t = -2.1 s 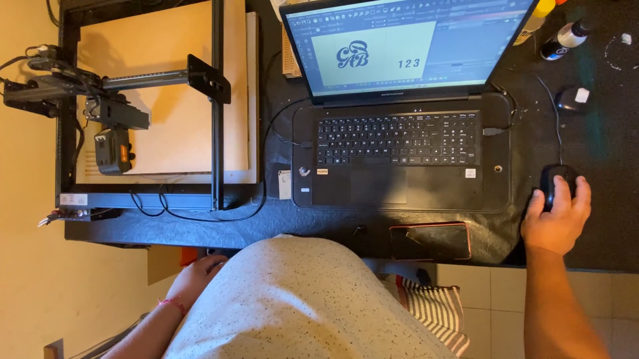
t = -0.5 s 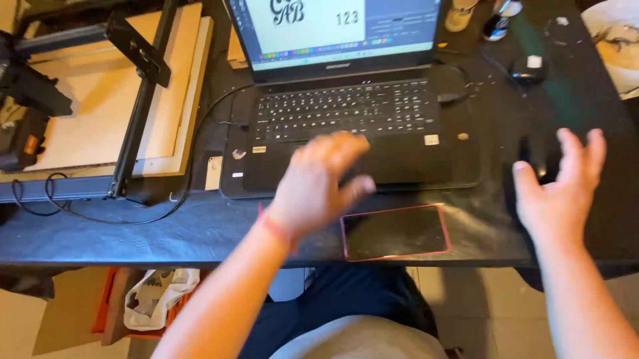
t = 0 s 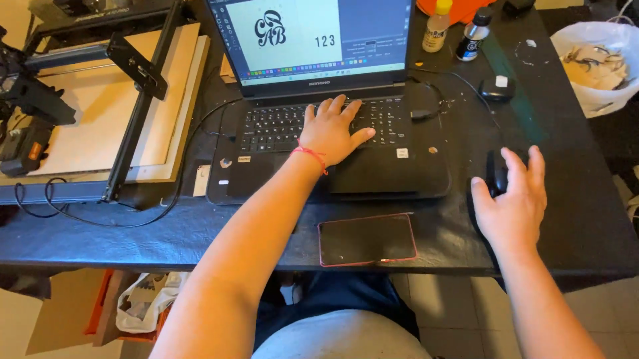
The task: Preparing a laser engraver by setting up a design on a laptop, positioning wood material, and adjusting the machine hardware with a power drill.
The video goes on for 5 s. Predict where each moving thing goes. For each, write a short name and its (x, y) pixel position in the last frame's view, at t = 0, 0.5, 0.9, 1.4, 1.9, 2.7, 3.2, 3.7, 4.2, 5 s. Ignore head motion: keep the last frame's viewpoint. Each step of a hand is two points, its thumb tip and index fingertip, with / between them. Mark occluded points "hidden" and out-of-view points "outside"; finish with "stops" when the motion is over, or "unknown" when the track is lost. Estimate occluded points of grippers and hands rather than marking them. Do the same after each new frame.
left hand: (373, 130)/(359, 101) (365, 134)/(359, 112) (368, 136)/(361, 112) (260, 170)/(239, 140) (270, 156)/(261, 135) (263, 156)/(256, 136) (265, 157)/(258, 142) (264, 156)/(256, 138) (265, 156)/(256, 136) (258, 156)/(253, 138)

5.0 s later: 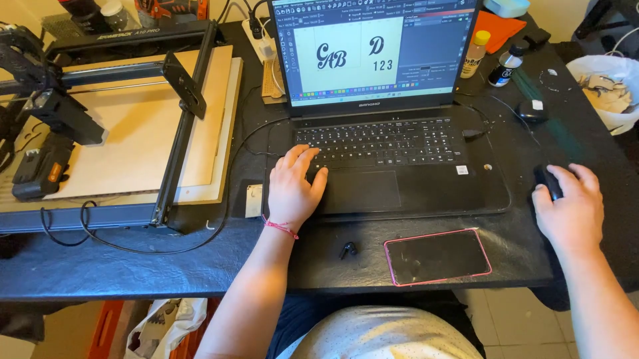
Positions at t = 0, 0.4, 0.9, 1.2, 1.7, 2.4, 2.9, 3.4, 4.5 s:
left hand: (322, 169)/(316, 151) (322, 170)/(317, 152) (323, 169)/(317, 152) (323, 169)/(317, 152) (323, 168)/(318, 152) (303, 159)/(306, 148) stops

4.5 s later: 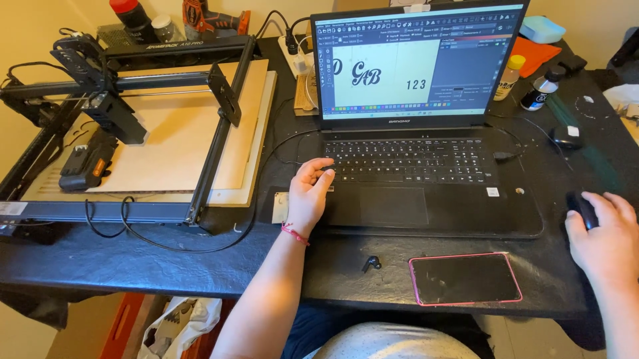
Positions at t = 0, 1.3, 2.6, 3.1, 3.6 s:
right hand: (574, 214)/(587, 194) (578, 212)/(590, 195) (575, 214)/(591, 196) (583, 213)/(602, 195) (585, 215)/(600, 198)

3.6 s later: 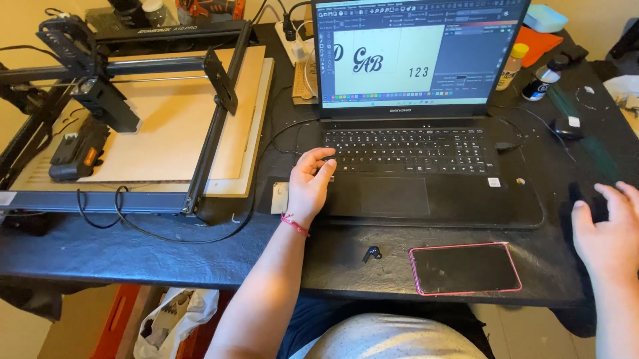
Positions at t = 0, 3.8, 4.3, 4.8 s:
black and orange drill battery: (78, 152) (70, 133) (76, 129) (82, 149)
left hand: (331, 163)/(334, 153) (91, 159)/(53, 141) (100, 158)/(61, 135) (111, 187)/(107, 176)

